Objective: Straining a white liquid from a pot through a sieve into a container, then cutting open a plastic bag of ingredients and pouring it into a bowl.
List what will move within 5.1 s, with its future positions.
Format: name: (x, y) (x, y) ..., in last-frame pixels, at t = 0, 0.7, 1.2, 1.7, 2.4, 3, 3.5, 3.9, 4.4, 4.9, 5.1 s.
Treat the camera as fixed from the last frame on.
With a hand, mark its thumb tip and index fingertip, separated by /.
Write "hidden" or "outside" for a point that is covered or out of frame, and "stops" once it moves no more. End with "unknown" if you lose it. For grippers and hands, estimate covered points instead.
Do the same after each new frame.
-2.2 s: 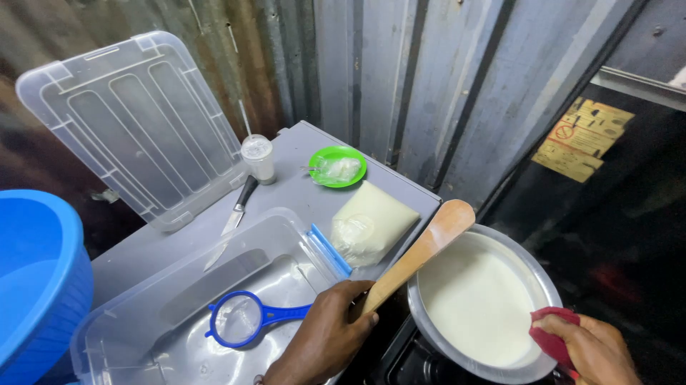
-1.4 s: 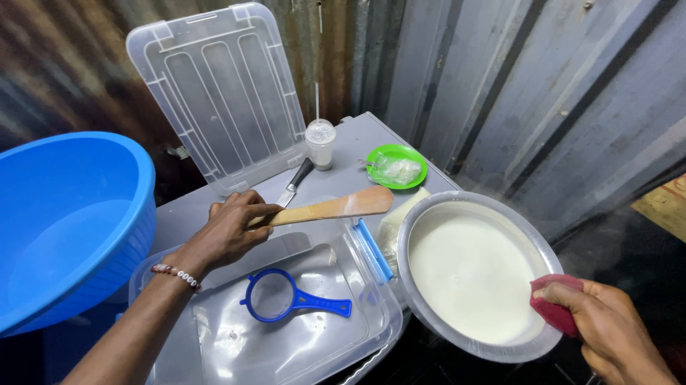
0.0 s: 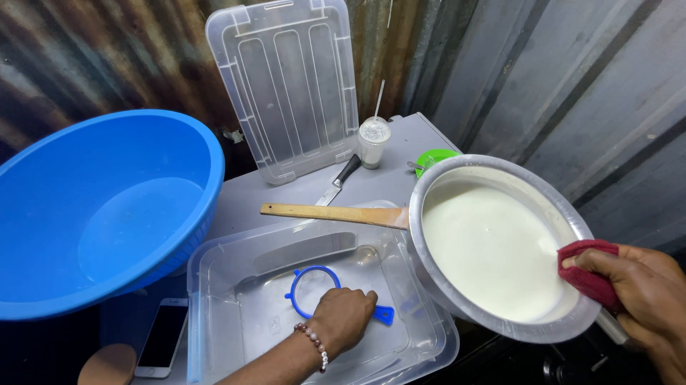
aluminium pot: (502, 248) (477, 244) (471, 241) (473, 243) (463, 229) (453, 222) (447, 223) (444, 223) (440, 222) stops
red cloth: (587, 273) (562, 256) (555, 250) (561, 248) (549, 218) (537, 204) (528, 201) (523, 199) (517, 197) stops
blue plastic sieve: (325, 296) (314, 279) (311, 294) (322, 304) (321, 285) (318, 281) (318, 281) (317, 280) (314, 282) (310, 282) (308, 282)
left hand: (352, 310)/(362, 311) (295, 338)/(307, 325) (283, 327)/(285, 306) (295, 339)/(291, 308) (284, 315)/(297, 289) (283, 312)/(294, 285) (287, 311)/(296, 281) (287, 310)/(295, 280) (282, 310)/(292, 281) (279, 311)/(289, 282) (277, 310)/(290, 282)
right hand: (570, 261)/(566, 258) (543, 250)/(541, 246) (541, 245)/(535, 241) (541, 244)/(540, 240) (529, 216)/(530, 213) (515, 203)/(514, 197) (506, 201)/(508, 193) (500, 200)/(510, 192) (495, 196)/(504, 195) stops

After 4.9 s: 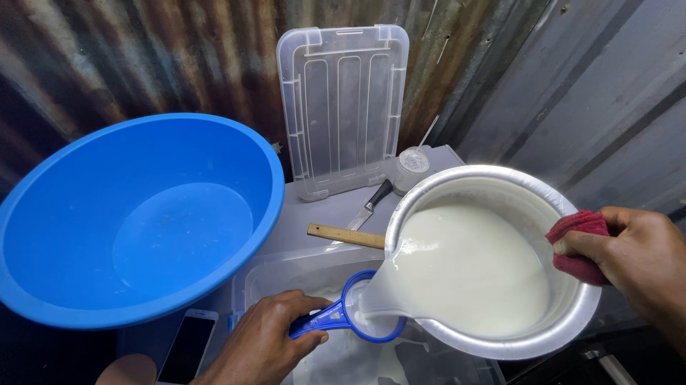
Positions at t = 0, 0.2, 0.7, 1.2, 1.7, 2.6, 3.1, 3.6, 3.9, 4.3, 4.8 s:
aluminium pot: (492, 262) (492, 261) (493, 258) (493, 257) (493, 254) (491, 249) (488, 246) (486, 244) (485, 243) (484, 240) (481, 238)
red cloth: (579, 247) (579, 246) (580, 242) (581, 239) (581, 235) (580, 229) (575, 225) (574, 220) (572, 219) (570, 215) (568, 211)
right hand: (558, 244)/(565, 240) (557, 243)/(567, 242) (557, 239)/(566, 239) (557, 236)/(564, 231) (555, 233)/(566, 227) (554, 229)/(563, 219) (552, 228)/(557, 215) (547, 223)/(557, 211) (548, 222)/(553, 214) (548, 220)/(548, 206) (546, 215)/(551, 206)

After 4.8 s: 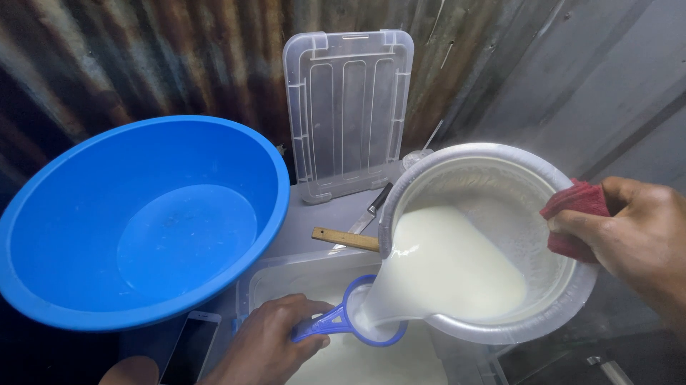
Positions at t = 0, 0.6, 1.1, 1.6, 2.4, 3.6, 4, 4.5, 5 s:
aluminium pot: (487, 244) (485, 241) (482, 236) (478, 232) (472, 229) (467, 222) (465, 221) (458, 216) (452, 215)
red cloth: (573, 218) (572, 214) (569, 207) (565, 204) (560, 200) (558, 192) (559, 191) (555, 189) (549, 188)
blue plastic sieve: (361, 313) (363, 314) (363, 313) (364, 312) (364, 311) (371, 307) (373, 307) (373, 302) (373, 299)
left hand: (322, 339)/(337, 316) (323, 339)/(338, 318) (324, 337)/(337, 313) (326, 336)/(340, 315) (327, 336)/(338, 309) (337, 333)/(347, 307) (337, 332)/(350, 307) (340, 328)/(349, 301) (341, 326)/(350, 299)
right hand: (552, 222)/(557, 213) (544, 215)/(553, 207) (542, 207)/(557, 209) (539, 205)/(552, 209) (543, 204)/(573, 222) (546, 199)/(575, 213) (540, 202)/(595, 213) (538, 201)/(586, 215) (539, 199)/(583, 216)

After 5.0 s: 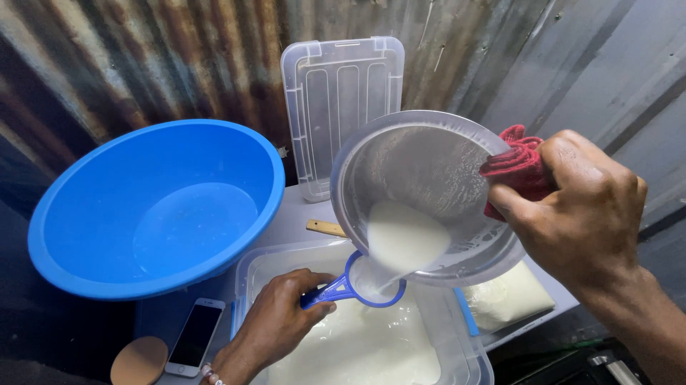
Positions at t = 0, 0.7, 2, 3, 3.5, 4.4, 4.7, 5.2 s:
aluminium pot: (429, 199) (420, 196) (413, 190) (449, 202) (502, 221) (520, 286) (570, 324) outside
red cloth: (516, 170) (507, 177) (515, 202) (539, 211) (587, 255) (609, 352) outside outside
blue plastic sieve: (362, 282) (365, 278) (368, 273) (368, 278) (370, 282) (375, 279) (402, 294) outside
left hand: (330, 306)/(341, 283) (335, 304)/(345, 281) (342, 300)/(342, 277) (340, 306)/(344, 279) (341, 311)/(344, 285) (340, 304)/(345, 278) (364, 320)/(370, 293) outside
right hand: (508, 181)/(546, 195) (491, 197)/(520, 188) (485, 202)/(514, 208) (523, 215)/(540, 204) (567, 238)/(578, 236) (590, 329)/(594, 324) (641, 374)/(645, 368) outside

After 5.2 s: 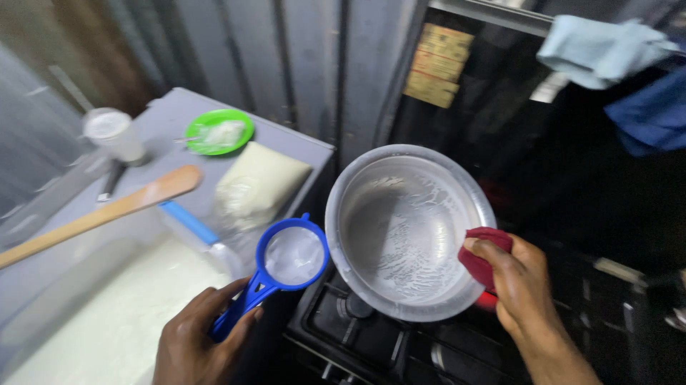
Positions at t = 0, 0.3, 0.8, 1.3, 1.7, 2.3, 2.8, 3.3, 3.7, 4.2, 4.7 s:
aluminium pot: (409, 232) (485, 263) (503, 278) (501, 279) (511, 271) stops
red cloth: (483, 256) (563, 301) (561, 319) (564, 322) (601, 343) (471, 309) (378, 288) (267, 241) (217, 238) (212, 250) (256, 253)
blue plastic sieve: (282, 265) (376, 278) (449, 280) (460, 277) (443, 271) (286, 251) (114, 295) (70, 267) (75, 198) (108, 188) (113, 187)
left hand: (259, 312)/(252, 282) (351, 315)/(346, 290) (422, 310)/(411, 284) (436, 304)/(422, 279) (417, 304)/(411, 279) (271, 300)/(258, 272) (106, 351)/(94, 327) (67, 325)/(65, 293) (73, 244)/(66, 223) (98, 228)/(100, 211) (98, 230)/(96, 211)
right hand: (468, 242)/(472, 236) (540, 286)/(548, 286) (545, 305)/(556, 315) (549, 308)/(550, 321) (591, 326)/(594, 344) (460, 298)/(458, 288) (378, 282)/(377, 266) (292, 230)/(287, 209) (253, 236)/(253, 212) (250, 253)/(254, 231) (282, 260)/(285, 234)

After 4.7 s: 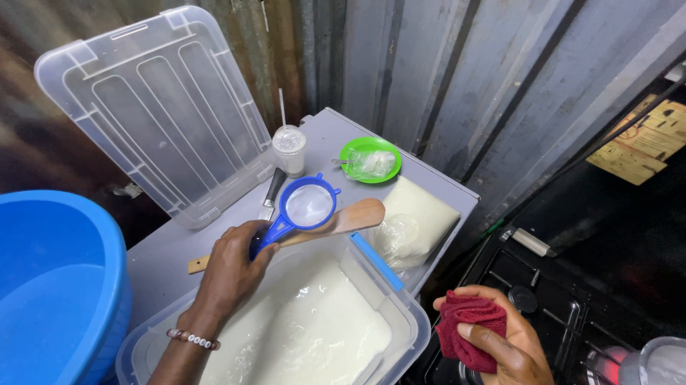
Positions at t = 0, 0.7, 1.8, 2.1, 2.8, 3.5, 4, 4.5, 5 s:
red cloth: (472, 329) (481, 341) (435, 227) (439, 228) (422, 203) (352, 203) stops
wooden spatula: (300, 235) (298, 229) (372, 154) (369, 155) (370, 151) (363, 156) stops
blue plastic sieve: (300, 211) (297, 200) (363, 139) stops
left hand: (275, 246)/(271, 226) (275, 237)/(269, 218) (351, 162)/(346, 154) (349, 160)/(344, 151) (353, 154)/(341, 143) (327, 162)/(316, 153) (288, 209)/(279, 196) (269, 198)/(269, 203) (272, 207)/(260, 200)
right hand: (462, 327)/(456, 294) (473, 339)/(461, 309) (424, 227)/(422, 209) (431, 227)/(427, 212) (417, 205)/(419, 187) (387, 265)/(361, 231) (374, 258)/(368, 255) (399, 245)/(383, 230) (424, 214)/(418, 202)

